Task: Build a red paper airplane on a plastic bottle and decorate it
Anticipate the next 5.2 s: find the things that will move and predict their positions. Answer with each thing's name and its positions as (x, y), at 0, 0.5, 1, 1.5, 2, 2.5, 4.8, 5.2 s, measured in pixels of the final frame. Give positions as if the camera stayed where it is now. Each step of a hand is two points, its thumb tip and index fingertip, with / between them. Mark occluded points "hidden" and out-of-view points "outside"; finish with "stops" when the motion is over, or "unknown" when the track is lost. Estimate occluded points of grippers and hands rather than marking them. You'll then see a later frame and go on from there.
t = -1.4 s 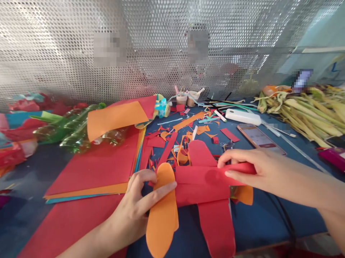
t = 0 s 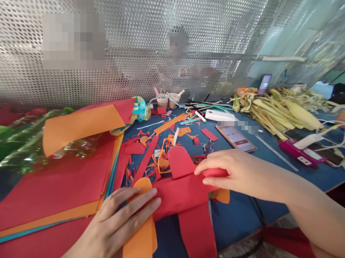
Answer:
red and orange paper airplane on a bottle: (183, 196) (180, 190) (173, 183) stops
red paper strip: (186, 188) (182, 176) (189, 155) (167, 132) (180, 153) (187, 155) (167, 139) (166, 136)
scissors with red and yellow handles: (215, 181) (215, 181) (215, 181) (215, 181) (215, 181) (218, 170) (219, 181) (219, 180)
left hand: (126, 214)/(156, 204) (139, 203)/(155, 187) (141, 184)/(150, 143) (170, 135)/(173, 137) (184, 150)/(184, 159) (184, 158)/(181, 163) (169, 137)/(169, 150) (167, 133)/(168, 146)
right hand: (204, 181)/(196, 178) (199, 169)/(192, 168) (202, 155)/(191, 151) (217, 135)/(220, 140) (216, 182)/(213, 170) (224, 171)/(220, 168) (216, 211)/(212, 192) unknown

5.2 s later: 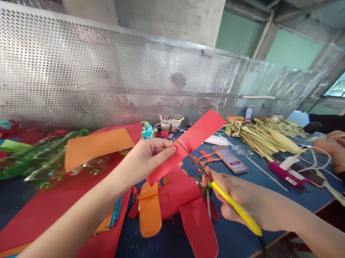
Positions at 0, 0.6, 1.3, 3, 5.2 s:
red and orange paper airplane on a bottle: (179, 196) (179, 196) (179, 196) (180, 195) (186, 208)
red paper strip: (178, 152) (173, 157) (168, 155) hidden (186, 202)
scissors with red and yellow handles: (216, 187) (215, 185) (211, 181) (194, 152) (194, 152)
left hand: (180, 150)/(179, 160) (180, 150)/(179, 161) (176, 147)/(176, 155) (131, 182)/(134, 187) (166, 231)/(175, 211)

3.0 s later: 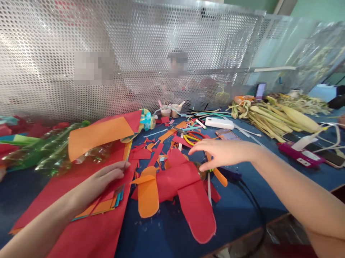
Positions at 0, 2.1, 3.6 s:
red and orange paper airplane on a bottle: (178, 180) (184, 189) (188, 185)
blue hot glue gun: (229, 174) hidden (222, 145)
left hand: (127, 169)/(130, 174) (161, 214)/(171, 195) (171, 192)/(176, 185)
right hand: (198, 167)/(190, 156) (192, 182)/(190, 174) (230, 153)/(227, 143)

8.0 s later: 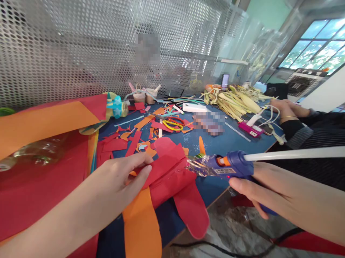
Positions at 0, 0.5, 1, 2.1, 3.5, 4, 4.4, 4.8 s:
red paper strip: (163, 165) (164, 164) (165, 162) (172, 157) (166, 163) (166, 176) stops
blue hot glue gun: hidden hidden (248, 155) (192, 140) stops
left hand: (151, 167)/(154, 169) (150, 164)/(153, 170) (150, 159)/(152, 167) (149, 162)/(156, 164) (134, 202)/(149, 172) unknown

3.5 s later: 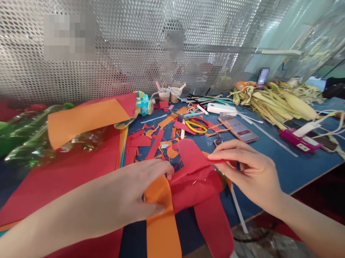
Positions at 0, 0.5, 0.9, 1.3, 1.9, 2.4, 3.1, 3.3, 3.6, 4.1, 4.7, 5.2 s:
red paper strip: (191, 168) (190, 184) (191, 184) (192, 184) (191, 185) (196, 185) (197, 184) (196, 184) (194, 186) (190, 186) (194, 182) hidden
right hand: (217, 160)/(209, 161) (217, 172)/(204, 179) (217, 171)/(205, 177) (216, 171)/(206, 178) (214, 179)/(205, 176) (206, 183)/(204, 178) (215, 180)/(207, 167) (213, 180)/(204, 168) (205, 188)/(198, 178) (195, 185)/(189, 179) (216, 183)/(207, 159) (217, 185)/(207, 158)

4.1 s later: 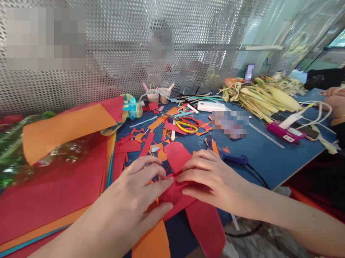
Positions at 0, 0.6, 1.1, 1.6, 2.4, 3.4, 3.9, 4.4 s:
red and orange paper airplane on a bottle: (181, 192) (183, 189) (181, 186) (165, 154) (161, 143) stops
left hand: (171, 198)/(177, 185) (168, 204)/(171, 176) unknown
right hand: (183, 190)/(178, 183) (204, 185)/(195, 161) (207, 186)/(196, 159) (190, 154)/(183, 132) (216, 125)/(214, 123) (196, 119)/(194, 115) (200, 128)/(199, 124) (194, 128)/(193, 123)

